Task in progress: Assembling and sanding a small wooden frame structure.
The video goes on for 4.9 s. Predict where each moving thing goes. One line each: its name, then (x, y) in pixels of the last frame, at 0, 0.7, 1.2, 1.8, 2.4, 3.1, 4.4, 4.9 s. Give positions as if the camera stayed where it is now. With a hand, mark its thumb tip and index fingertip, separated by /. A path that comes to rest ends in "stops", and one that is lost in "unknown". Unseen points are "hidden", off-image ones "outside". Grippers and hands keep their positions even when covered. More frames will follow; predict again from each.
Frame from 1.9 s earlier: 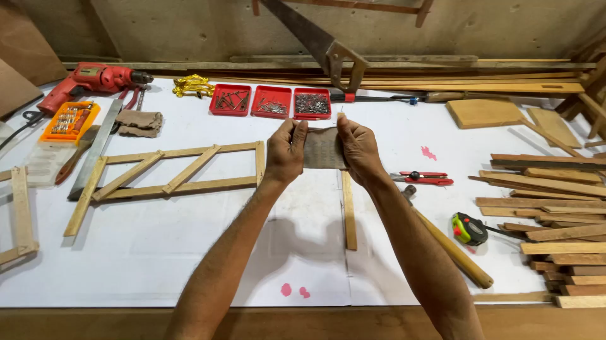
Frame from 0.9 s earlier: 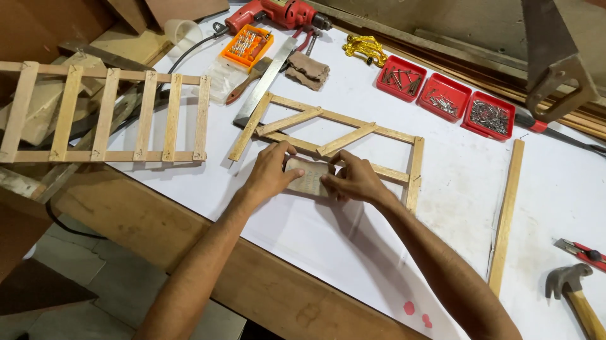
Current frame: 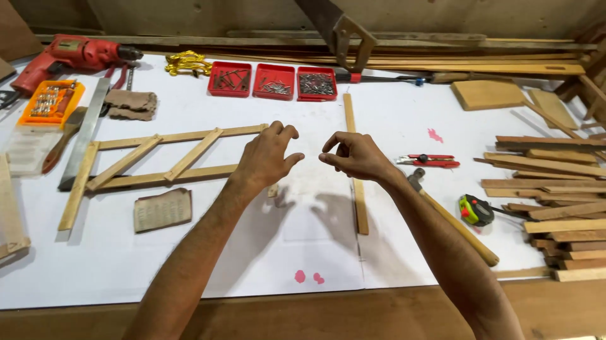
long wooden strip: (355, 162) (355, 165) (361, 157) (300, 137) (272, 133) (372, 140) (361, 142) (361, 142)
left hand: (302, 159)/(294, 138) (350, 161)/(353, 151) (363, 148)/(352, 134) (277, 98)/(272, 103) (224, 106)/(199, 88) (308, 152)/(302, 144) (177, 164)/(175, 148) (152, 178)/(155, 171)
right hand: (321, 156)/(327, 154) (352, 174)/(365, 160) (363, 163)/(363, 157) (323, 162)/(316, 162) (313, 156)/(310, 147) (384, 146)/(381, 134) (237, 163)/(232, 154) (231, 164)/(227, 158)

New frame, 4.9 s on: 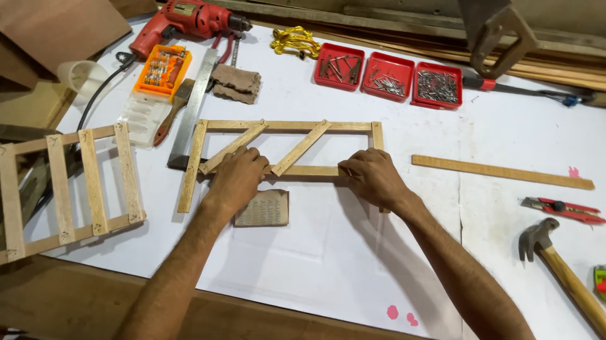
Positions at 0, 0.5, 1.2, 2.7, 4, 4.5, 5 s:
long wooden strip: (502, 172) (502, 172) (502, 172) (444, 183) (419, 178) (419, 175) (414, 174)
wooden frame with diagonal braces: (287, 149) (381, 160) (405, 173) (410, 177) (411, 171) (415, 168) (417, 167)
left hand: (261, 177)/(264, 168) (352, 189)/(354, 181) (403, 190)/(396, 169) (361, 142)/(352, 125) (335, 140)/(321, 132) (335, 151)/(319, 139) (327, 163)/(332, 147)
right hand: (345, 177)/(341, 168) (442, 205)/(439, 197) (462, 199)/(464, 187) (460, 189)/(461, 181) (447, 179)/(450, 174) (422, 181)/(426, 174) (387, 172)/(392, 169)

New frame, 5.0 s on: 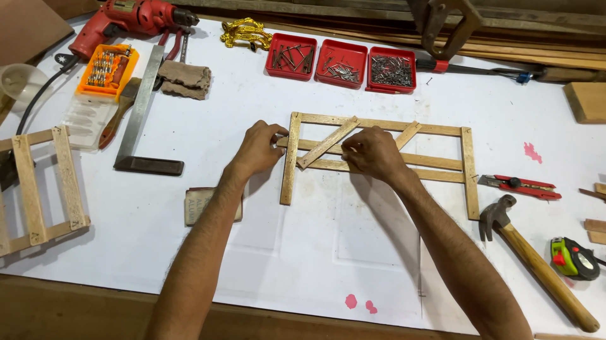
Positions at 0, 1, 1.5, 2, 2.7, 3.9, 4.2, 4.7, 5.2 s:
long wooden strip: (369, 154) (311, 143) (311, 143) (311, 143) (309, 147) (351, 148) (353, 149) (364, 150) (362, 149)
claw hammer: (537, 263) (537, 263) (550, 256) (556, 268) (543, 268) stops
left hand: (283, 151)/(287, 134) (333, 177)/(337, 165) (476, 222)/(482, 201) (514, 231)/(517, 215) (328, 163)/(329, 146) (257, 146)/(263, 132) (262, 146)/(267, 134) (356, 153)/(357, 139) (375, 160)/(374, 152)
right hand: (342, 155)/(347, 151) (408, 182)/(414, 169) (526, 239)/(530, 216) (547, 240)/(557, 221) (359, 184)/(360, 168) (322, 173)/(315, 164) (321, 174)/(312, 165) (413, 167)/(416, 155) (443, 187)/(459, 174)

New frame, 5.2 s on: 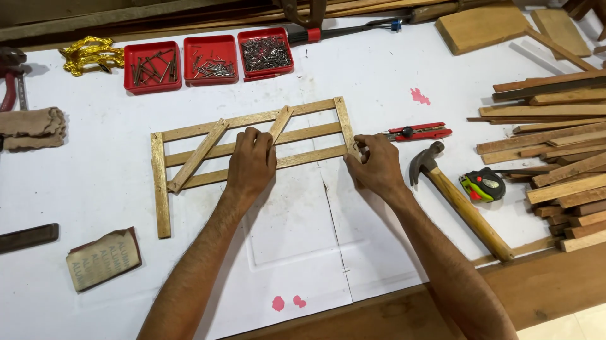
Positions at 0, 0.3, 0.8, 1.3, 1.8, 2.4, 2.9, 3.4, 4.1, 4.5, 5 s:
small metal nail: hidden hidden hidden hidden hidden hidden hidden hidden (289, 39) (367, 64) (444, 142)
left hand: (274, 150)/(270, 143) (272, 149)/(268, 142) (269, 150)/(266, 144) (269, 148)/(267, 143) (271, 151)/(268, 145) (249, 121)/(239, 111) (242, 62)/(239, 54) (237, 60)/(239, 46) (283, 41)/(292, 41) (374, 69)/(358, 76) (442, 144)/(442, 128)
right hand: (346, 157)/(358, 139) (341, 144)/(356, 121) (340, 133)/(346, 124) (341, 132)/(348, 122) (342, 132)/(349, 123) (328, 108)/(340, 92) (271, 56)/(274, 51) (267, 56)/(270, 52) (293, 27)/(290, 30) (403, 63)/(387, 43) (455, 152)/(451, 144)

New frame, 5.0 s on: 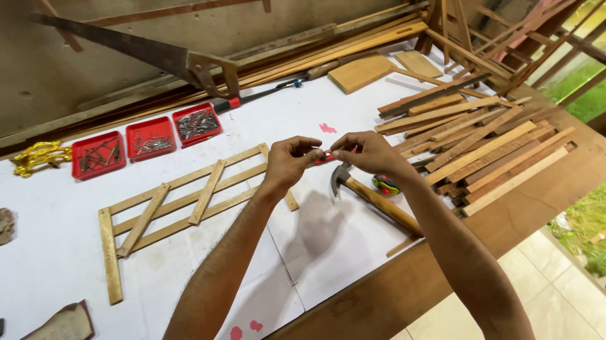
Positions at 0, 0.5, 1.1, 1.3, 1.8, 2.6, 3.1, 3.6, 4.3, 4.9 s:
claw hammer: (379, 201) (372, 197) (323, 181) (281, 183) (207, 207) (189, 220) (191, 221) (166, 223) (171, 223) (161, 218)
small metal nail: (324, 151) (329, 157) (232, 158) (173, 177) (77, 228) (97, 234) stops
left hand: (321, 152)/(320, 142) (330, 162)/(330, 156) (232, 161)/(232, 156) (175, 180)/(172, 173) (70, 232)/(69, 228) (91, 238)/(92, 235) (95, 240)/(96, 237) stops
right hand: (334, 156)/(333, 152) (347, 183)/(357, 180) (292, 168)/(292, 163) (240, 180)/(242, 170) (146, 213)/(154, 206) (120, 226)/(129, 221) (121, 228)/(130, 222) (90, 231)/(101, 223) (98, 230)/(110, 221) (84, 225)/(94, 215)

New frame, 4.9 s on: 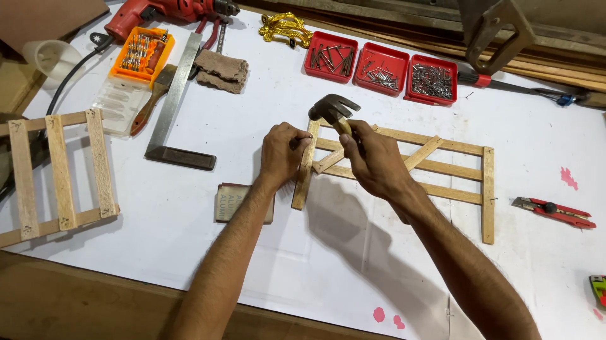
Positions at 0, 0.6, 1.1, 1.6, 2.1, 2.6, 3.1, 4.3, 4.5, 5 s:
claw hammer: (366, 159) (372, 172) (371, 165) (368, 158) (368, 154) (363, 160) (357, 178) (601, 307) (589, 310) (573, 304)
left hand: (309, 141)/(306, 138) (311, 146)/(311, 123) (311, 147)/(313, 122) (311, 159)/(315, 125) (311, 158)/(315, 125) (312, 160)/(316, 126) (310, 164)/(312, 128) (536, 274)/(562, 228) (531, 281)/(543, 247) (546, 257)/(549, 227)
right hand: (344, 137)/(345, 128) (349, 147)/(350, 140) (348, 142)/(347, 136) (347, 140)/(348, 133) (351, 129)/(348, 123) (342, 136)/(340, 131) (333, 154)/(334, 148) (563, 276)/(575, 264) (553, 281)/(565, 272) (567, 247)/(575, 235)

